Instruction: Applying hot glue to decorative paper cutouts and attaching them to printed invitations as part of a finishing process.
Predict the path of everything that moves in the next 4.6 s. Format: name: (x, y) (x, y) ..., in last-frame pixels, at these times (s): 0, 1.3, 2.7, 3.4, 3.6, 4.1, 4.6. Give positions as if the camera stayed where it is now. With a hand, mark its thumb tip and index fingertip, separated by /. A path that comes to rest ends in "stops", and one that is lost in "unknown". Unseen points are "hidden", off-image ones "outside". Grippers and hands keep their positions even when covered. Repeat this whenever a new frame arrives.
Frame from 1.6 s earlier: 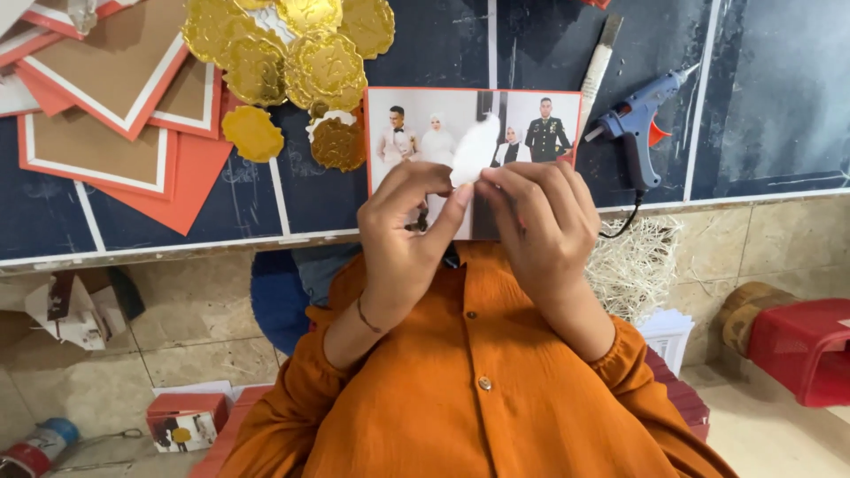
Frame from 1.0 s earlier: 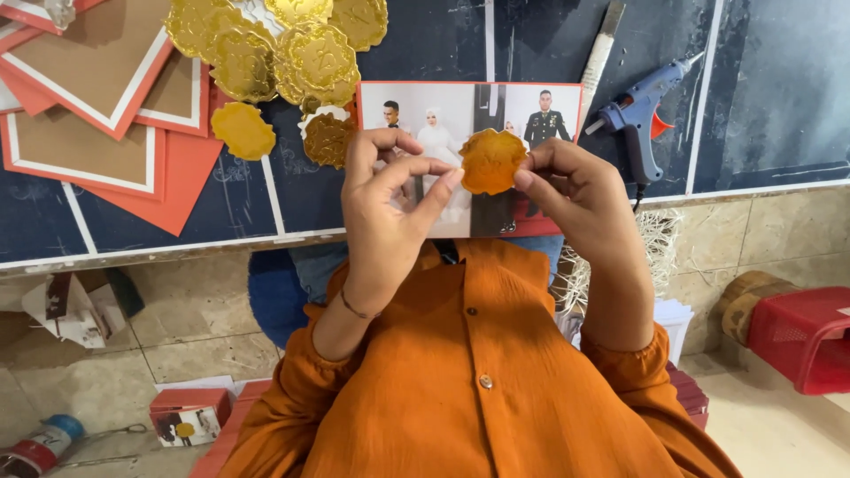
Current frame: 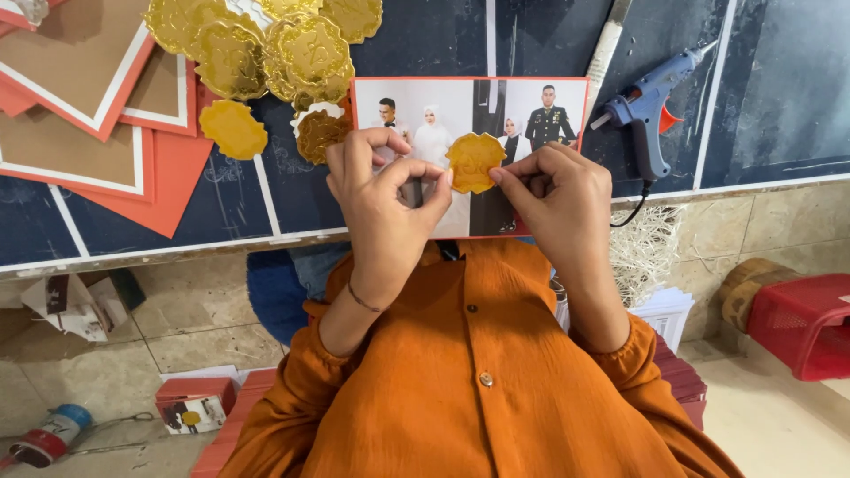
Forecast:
gold scalloped paper cutout: (475, 162) (471, 163) (474, 158) (543, 81) hidden hidden hidden
gold scalloped paper cutout: hidden hidden (316, 52) (305, 47) (300, 51) (378, 182) (436, 116)
gold scalloped paper cutout: hidden hidden hidden hidden hidden (344, 189) (297, 80)
red-bordered photo invitation: (469, 157) (469, 157) (471, 155) (546, 77) outside hidden hidden
left hand: (446, 174)/(434, 184) (442, 175)/(427, 186) (343, 69)/(291, 21) (332, 48)/(289, 17) (302, 35)/(279, 22) (399, 158)/(374, 123) (303, 99)/(288, 71)
right hand: (501, 171)/(510, 172) (497, 170)/(510, 163) (569, 167)/(575, 170) (669, 103)/(659, 86) outside (402, 168)/(409, 143) (460, 132)/(466, 121)

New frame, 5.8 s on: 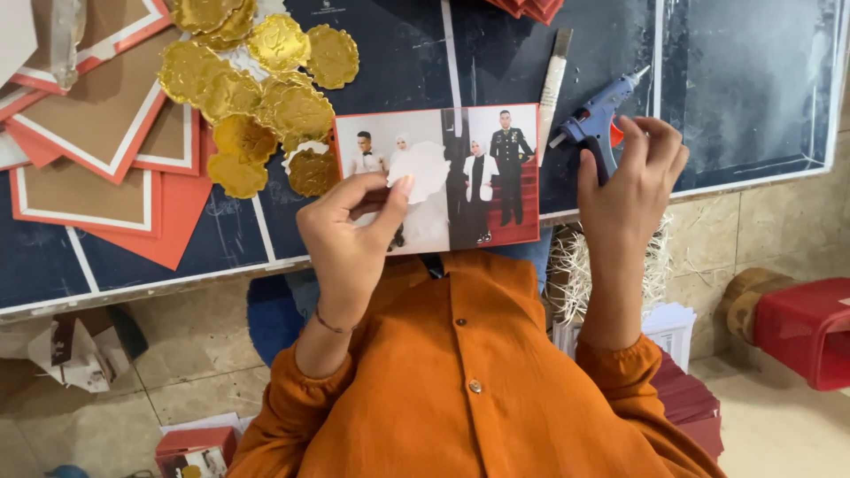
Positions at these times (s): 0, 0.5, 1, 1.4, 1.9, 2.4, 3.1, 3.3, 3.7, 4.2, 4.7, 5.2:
blue hot glue gun: (596, 117) (648, 136) (512, 222) (508, 226) (514, 225) (505, 222) (608, 114) (579, 114) stops
gold scalloped paper cutout: (418, 171) (426, 179) (426, 190) (414, 183) (408, 181) (406, 184) (401, 167) (397, 164) (420, 174) (454, 170) (447, 180) (446, 182)
left hand: (407, 184)/(397, 187) (415, 190)/(407, 201) (416, 201)/(405, 207) (400, 193)/(395, 206) (394, 189)/(387, 204) (393, 192)/(386, 205) (385, 181)/(384, 177) (384, 181)/(375, 177) (413, 192)/(405, 203) (423, 185)/(412, 185) (423, 193)/(408, 205) (425, 192)/(410, 206)
right hand: (589, 153)/(618, 128) (621, 188)/(609, 156) (497, 235)/(519, 232) (494, 239)/(525, 238) (497, 240)/(531, 240) (490, 230)/(524, 234) (592, 146)/(623, 127) (584, 143)/(617, 107) (427, 200)/(429, 195) (479, 180)/(482, 178) (473, 182)/(480, 182) (475, 188)/(480, 188)

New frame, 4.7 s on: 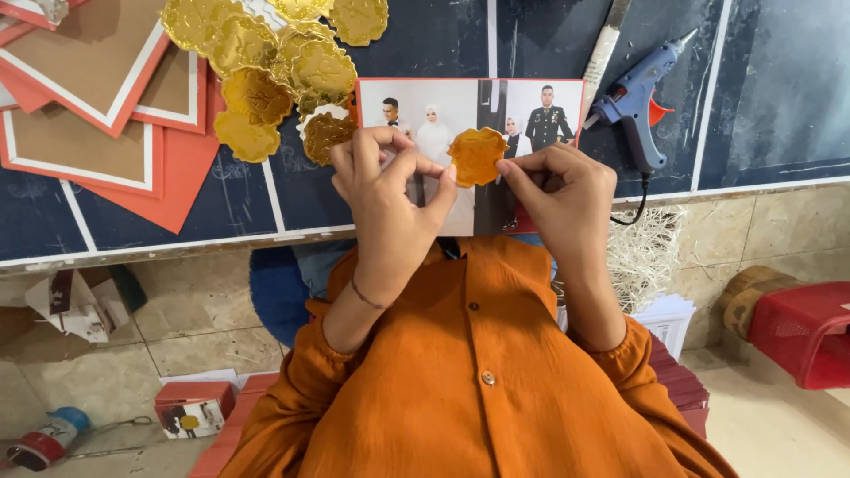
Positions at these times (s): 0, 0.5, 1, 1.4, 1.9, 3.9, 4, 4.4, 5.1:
gold scalloped paper cutout: (477, 157) (475, 159) (473, 159) (475, 159) (475, 160) (488, 156) (489, 155) (550, 150) hidden
red-bordered photo invitation: (469, 157) (469, 157) (469, 157) (469, 157) (469, 157) (483, 153) (485, 151) (551, 147) hidden
right hand: (505, 160)/(512, 161) (505, 167)/(511, 168) (505, 167)/(513, 174) (502, 169)/(512, 176) (500, 168)/(511, 177) (558, 167)/(574, 167) (561, 166)/(575, 170) (651, 156)/(646, 165) outside

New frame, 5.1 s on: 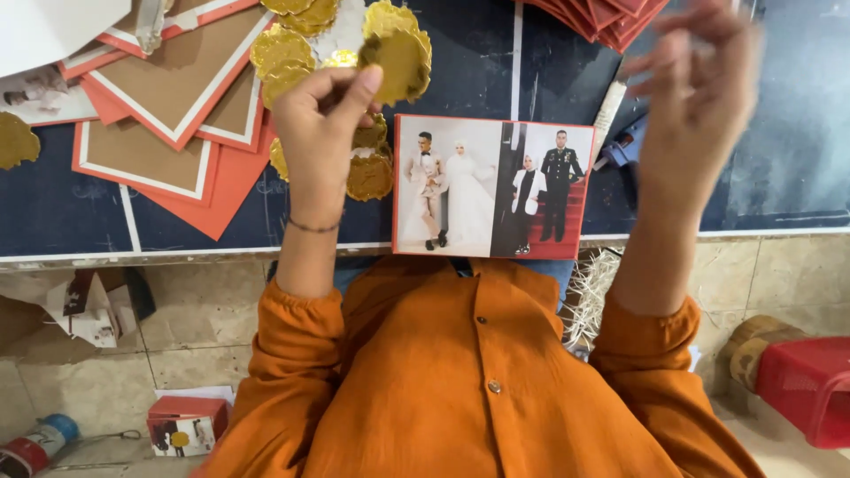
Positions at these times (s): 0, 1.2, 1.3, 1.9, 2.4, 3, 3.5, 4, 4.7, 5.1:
blue hot glue gun: (628, 143) (628, 143) (643, 143) (598, 227) (585, 224) (580, 236) (582, 223) (596, 225) (646, 144) (646, 144)
gold scalloped paper cutout: (394, 66) (509, 181) (503, 179) (504, 181) (502, 183) (486, 172) (490, 180) (484, 173) (491, 177) (500, 199)
left hand: (376, 74)/(380, 87) (485, 193)/(480, 195) (482, 190)/(475, 191) (483, 191)/(476, 195) (482, 194)/(477, 201) (465, 183)/(458, 191) (467, 191)/(462, 198) (463, 185)/(456, 191) (469, 187)/(468, 194) (499, 199)/(486, 201)
right hand: (674, 30)/(682, 21) (632, 176)/(677, 147) (629, 175)/(668, 147) (568, 233)/(592, 229) (563, 225)/(588, 235) (551, 237)/(585, 244) (553, 224)/(589, 235) (572, 224)/(604, 230) (581, 186)/(596, 170) (512, 200)/(516, 198)

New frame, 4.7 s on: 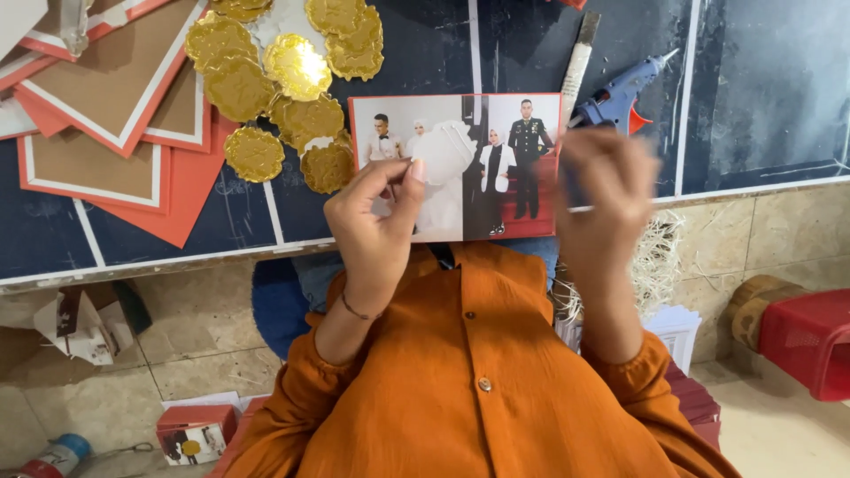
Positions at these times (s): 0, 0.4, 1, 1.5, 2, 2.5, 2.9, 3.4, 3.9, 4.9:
gold scalloped paper cutout: (442, 151) (455, 174) (469, 164) (463, 167) (461, 168) (460, 168) (460, 168) (461, 168) hidden (462, 171)
left hand: (418, 165)/(422, 173) (452, 175)/(440, 178) (445, 169)/(431, 177) (437, 171)/(424, 184) (437, 172)/(425, 186) (436, 173)/(425, 187) (437, 173)/(426, 186) (435, 177)/(416, 189) (557, 132)/(539, 33) (358, 25)/outside
right hand: (543, 153)/(556, 135) (470, 175)/(474, 172) (492, 172)/(498, 170) (487, 176)/(495, 182) (487, 178)/(497, 182) (485, 178)/(498, 185) (484, 177)/(497, 183) (482, 177)/(499, 155) (557, 152)/(557, 135) (538, 176)/(552, 175)

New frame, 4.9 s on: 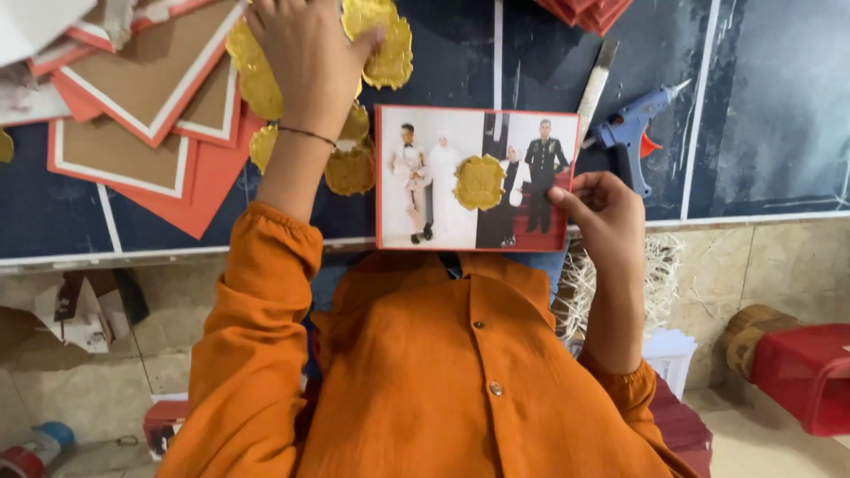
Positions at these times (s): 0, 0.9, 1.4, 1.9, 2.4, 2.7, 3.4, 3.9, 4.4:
blue hot glue gun: (628, 126) (628, 126) (628, 126) (628, 126) (629, 126) (678, 120) (546, 218) (542, 227) (558, 217)
gold scalloped paper cutout: hidden (422, 112) (494, 168) (487, 170) (472, 171) (469, 170) (462, 174) (442, 163) (456, 174)
red-bordered photo invitation: (474, 178) (598, 31) stops
left hand: (390, 36)/outside (407, 137)/(380, 102) (459, 180)/(427, 162) (491, 204)/(484, 182) (458, 184)/(452, 191) (457, 181)/(450, 192) (454, 187)/(448, 194) (435, 172)/(428, 183) (446, 182)/(439, 191)
right hand: (553, 192)/(566, 192) outside (499, 176)/(510, 191) (489, 200)/(495, 186) (618, 162)/(655, 133) (651, 174)/(656, 145) (524, 223)/(551, 219) (521, 233)/(553, 230) (529, 223)/(562, 219)

